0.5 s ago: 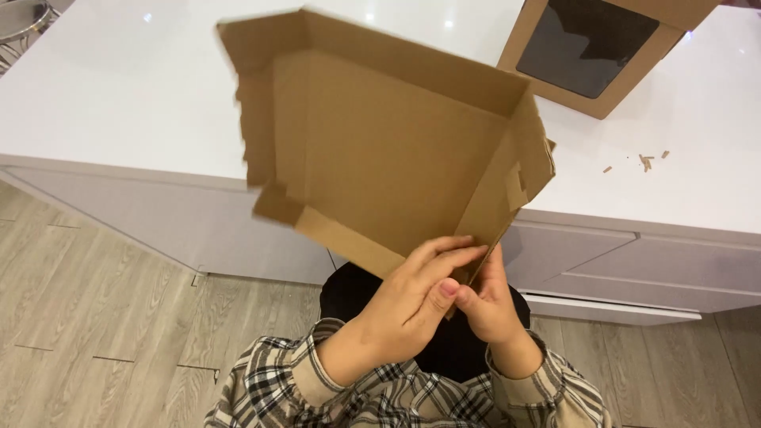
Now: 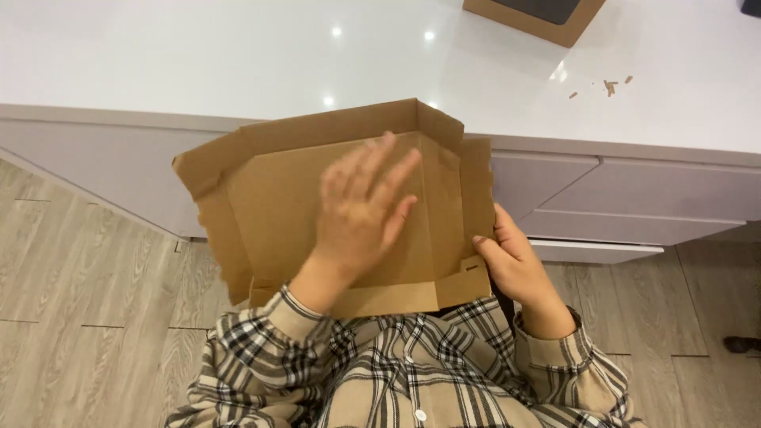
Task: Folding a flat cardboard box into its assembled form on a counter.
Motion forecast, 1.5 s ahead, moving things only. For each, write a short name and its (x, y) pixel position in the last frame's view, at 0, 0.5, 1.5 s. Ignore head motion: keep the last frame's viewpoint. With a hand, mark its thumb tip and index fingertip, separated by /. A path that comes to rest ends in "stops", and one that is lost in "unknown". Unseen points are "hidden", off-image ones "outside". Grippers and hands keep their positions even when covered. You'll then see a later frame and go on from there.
brown cardboard tray box with flaps: (339, 214) (433, 233) (379, 252)
left hand: (413, 197)/(413, 154) (399, 175)/(393, 119) (349, 199)/(339, 188)
right hand: (478, 235)/(463, 200) (529, 172)/(487, 142) (424, 195)/(439, 189)

